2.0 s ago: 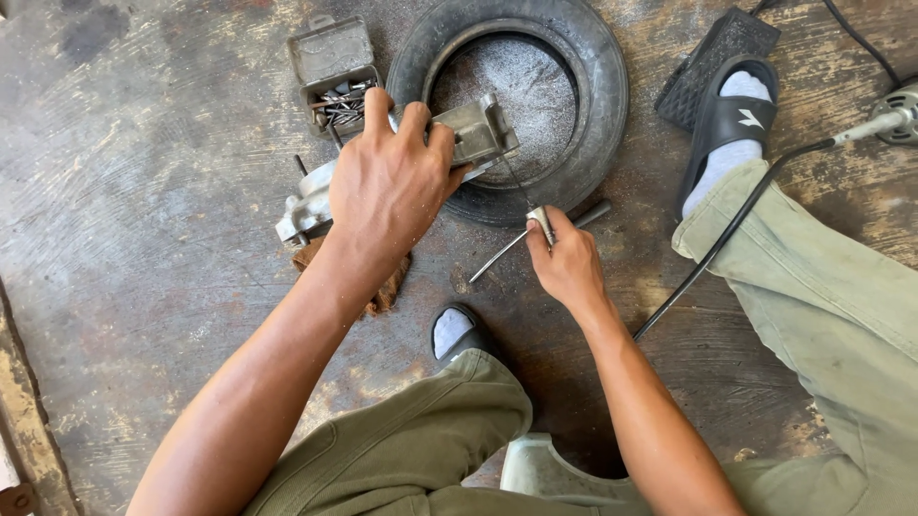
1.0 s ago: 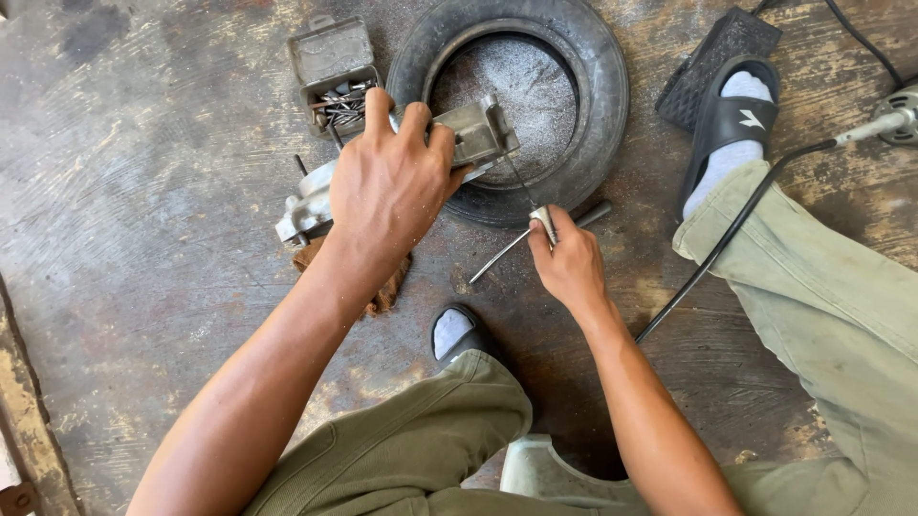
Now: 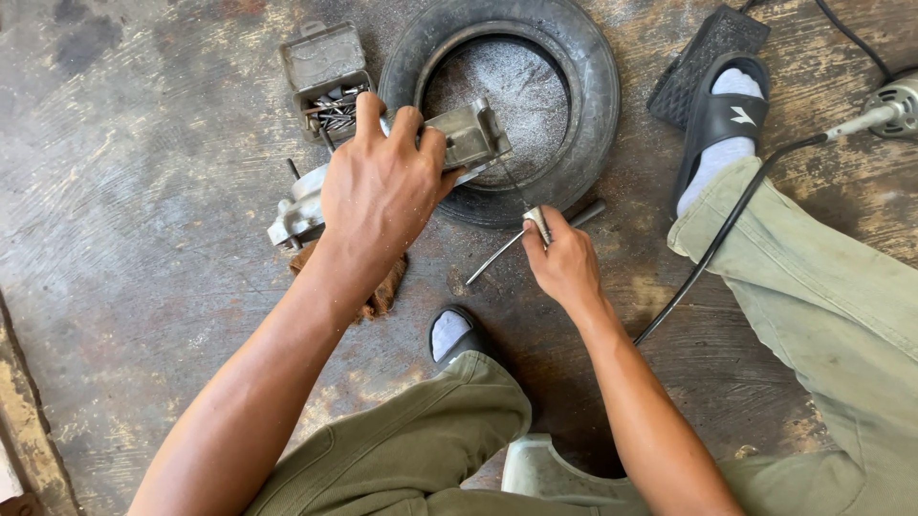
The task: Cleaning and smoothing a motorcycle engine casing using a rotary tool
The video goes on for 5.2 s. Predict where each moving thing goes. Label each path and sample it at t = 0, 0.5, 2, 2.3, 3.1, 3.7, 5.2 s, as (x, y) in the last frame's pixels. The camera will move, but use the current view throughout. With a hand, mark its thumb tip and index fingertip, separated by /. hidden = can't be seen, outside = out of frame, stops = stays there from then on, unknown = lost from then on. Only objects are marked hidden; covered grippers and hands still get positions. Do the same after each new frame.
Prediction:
silver motorcycle engine casing: (389, 172) (388, 172) (390, 174) (389, 174) (390, 176) (370, 161) (454, 163)
rotary tool handpiece with flexible shaft: (541, 229) (536, 230) (542, 233) (544, 232) (551, 229) (578, 210) (576, 218)
left hand: (446, 165)/(420, 148) (444, 164)/(418, 149) (444, 166)/(420, 150) (444, 166)/(420, 153) (444, 166)/(420, 155) (414, 157)/(395, 121) (472, 118)/(467, 89)
right hand: (531, 227)/(532, 218) (527, 229)/(528, 221) (530, 233)/(531, 224) (533, 230)/(533, 225) (540, 226)/(542, 219) (571, 205)/(569, 201) (542, 218)/(567, 213)

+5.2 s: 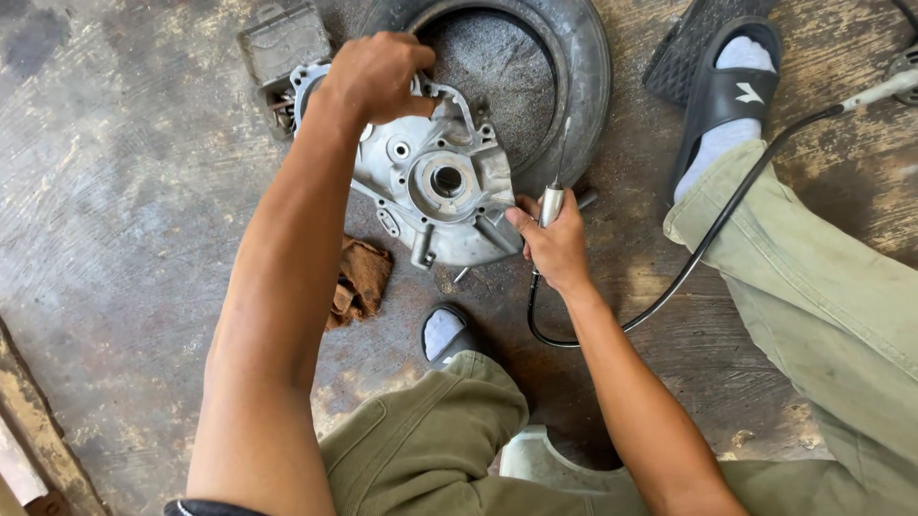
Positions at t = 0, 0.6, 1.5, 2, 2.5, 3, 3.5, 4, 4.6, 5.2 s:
silver motorcycle engine casing: (413, 161) (414, 162) (410, 190) (382, 144) (385, 156) (390, 165) (399, 173) (398, 183) stops
rotary tool handpiece with flexible shaft: (549, 212) (575, 185) (585, 150) (591, 131) (619, 120) (664, 63) (597, 182) (596, 208) (596, 208) (594, 195)
left hand: (428, 107)/(419, 73) (439, 93)/(436, 70) (448, 181)/(438, 118) (439, 185)/(397, 125) (489, 232)/(399, 142) (476, 220)/(390, 149) (494, 240)/(406, 162) (499, 247)/(410, 171) stops
right hand: (513, 215)/(540, 207) (557, 183)/(562, 188) unknown

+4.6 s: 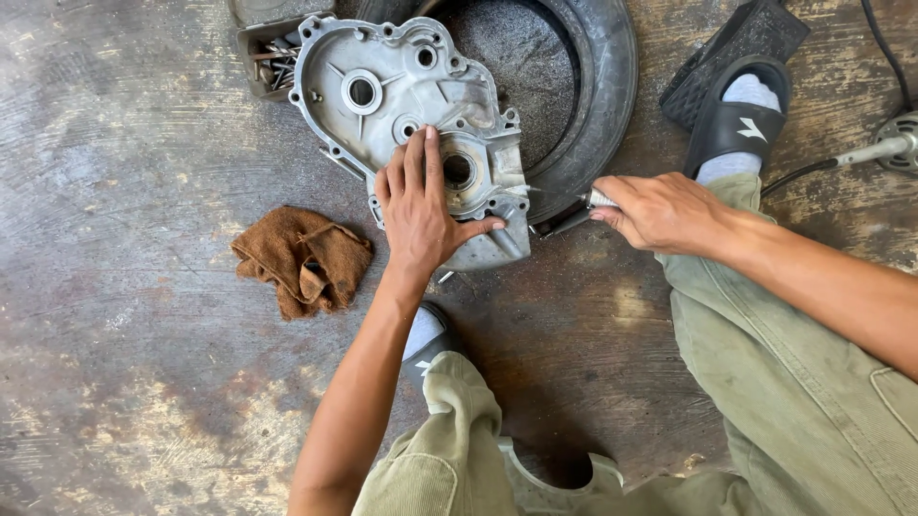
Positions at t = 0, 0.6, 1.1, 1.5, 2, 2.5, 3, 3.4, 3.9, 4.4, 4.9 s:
rotary tool handpiece with flexible shaft: (611, 199) (612, 186) (610, 200) (609, 200) (609, 197) (609, 199) (607, 195) (608, 200) (616, 182) (608, 154) (592, 151)
left hand: (508, 227)/(431, 125) (509, 227)/(431, 126) (507, 228)/(431, 127) (507, 229)/(432, 129) (508, 230)/(432, 128) (508, 230)/(432, 128) (507, 230)/(432, 127) (507, 229)/(432, 127) (508, 229)/(432, 127) (500, 217)/(435, 120) (495, 214)/(428, 107)
right hand: (600, 212)/(599, 194) (602, 201)/(601, 185) (598, 215)/(600, 196) (600, 212)/(601, 195) (600, 211)/(600, 193) (601, 209)/(600, 191) (601, 209)/(601, 192) (601, 212)/(600, 192) (604, 191)/(607, 167) (602, 164)/(600, 140) (585, 160)/(581, 137)

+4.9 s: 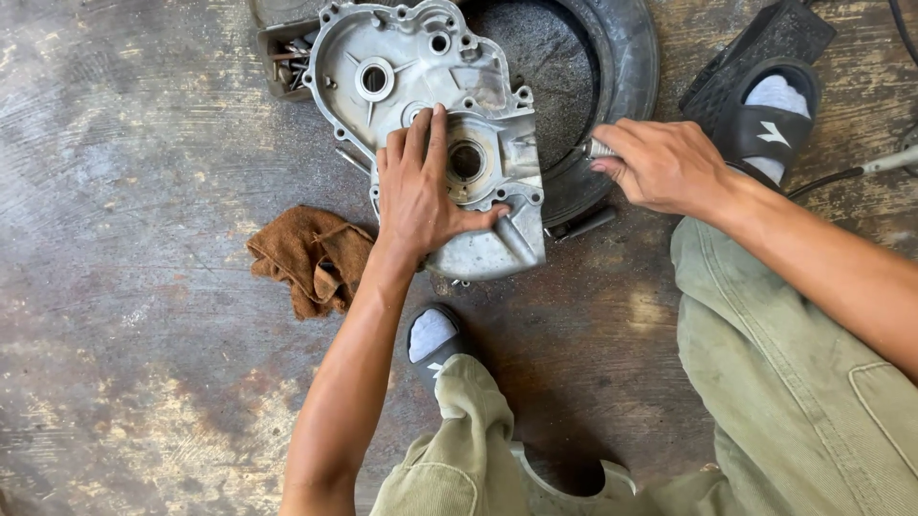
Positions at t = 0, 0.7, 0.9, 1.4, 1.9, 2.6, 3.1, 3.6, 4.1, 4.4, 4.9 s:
silver motorcycle engine casing: (426, 136) (427, 131) (426, 130) (426, 137) (439, 210) (471, 110) (467, 125) (463, 131) stops
rotary tool handpiece with flexible shaft: (607, 151) (606, 140) (602, 141) (627, 132) (651, 119) (577, 161) (572, 170) (583, 226) (624, 137) (688, 162) (637, 262)
small L-shaped hex key: (558, 235) (558, 235) (558, 235) (558, 235) (558, 235) (558, 235) (558, 235) (558, 235) (558, 235) (542, 247) (539, 262)
left hand: (507, 212)/(442, 103) (506, 207)/(439, 97) (505, 207)/(438, 97) (503, 213)/(435, 98) (477, 258)/(416, 137) (473, 213)/(486, 114) (485, 217)/(471, 152) (517, 279)/(507, 273) (563, 266)/(573, 238) (535, 273)/(542, 243) (514, 296)/(515, 264)
right hand: (600, 159)/(596, 136) (600, 149)/(595, 127) (596, 148)/(592, 127) (618, 139)/(616, 119) (605, 144)/(647, 98) (550, 168)/(569, 159) (546, 176)/(564, 165) (560, 229)/(580, 220) (590, 152)/(626, 115) (661, 180)/(692, 149) (632, 260)/(641, 233)

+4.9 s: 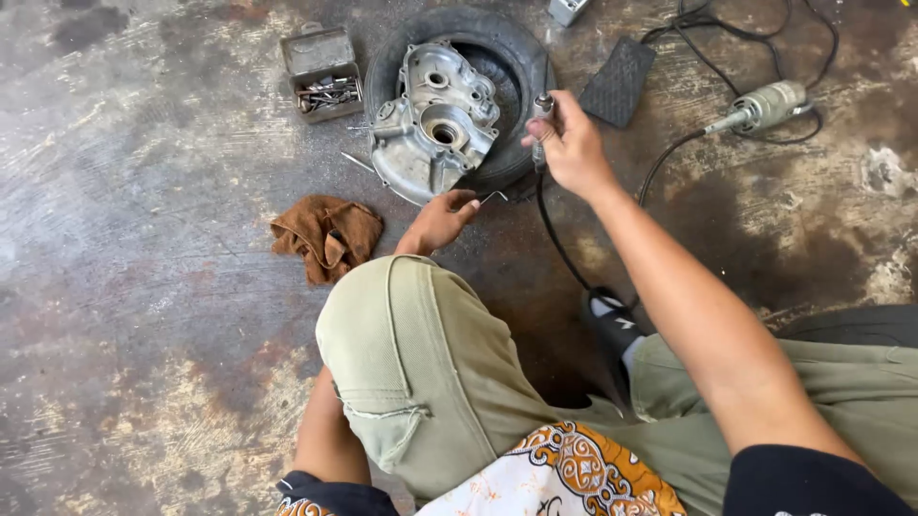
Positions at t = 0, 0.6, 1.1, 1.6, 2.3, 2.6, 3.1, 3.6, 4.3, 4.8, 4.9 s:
rotary tool handpiece with flexible shaft: (541, 126) (545, 195) (506, 195) (497, 205) stops
small L-shaped hex key: (491, 196) (493, 198) (485, 203) (486, 215) (485, 216) (485, 216) (484, 216) (483, 216) hidden hidden hidden
left hand: (475, 210)/(474, 201) (479, 216)/(474, 209) (483, 192)/(478, 199) (494, 206)/(486, 210) stops
right hand: (537, 125)/(537, 103) (539, 184)/(539, 184) (500, 192)/(501, 188) (491, 212)/(490, 201) stops

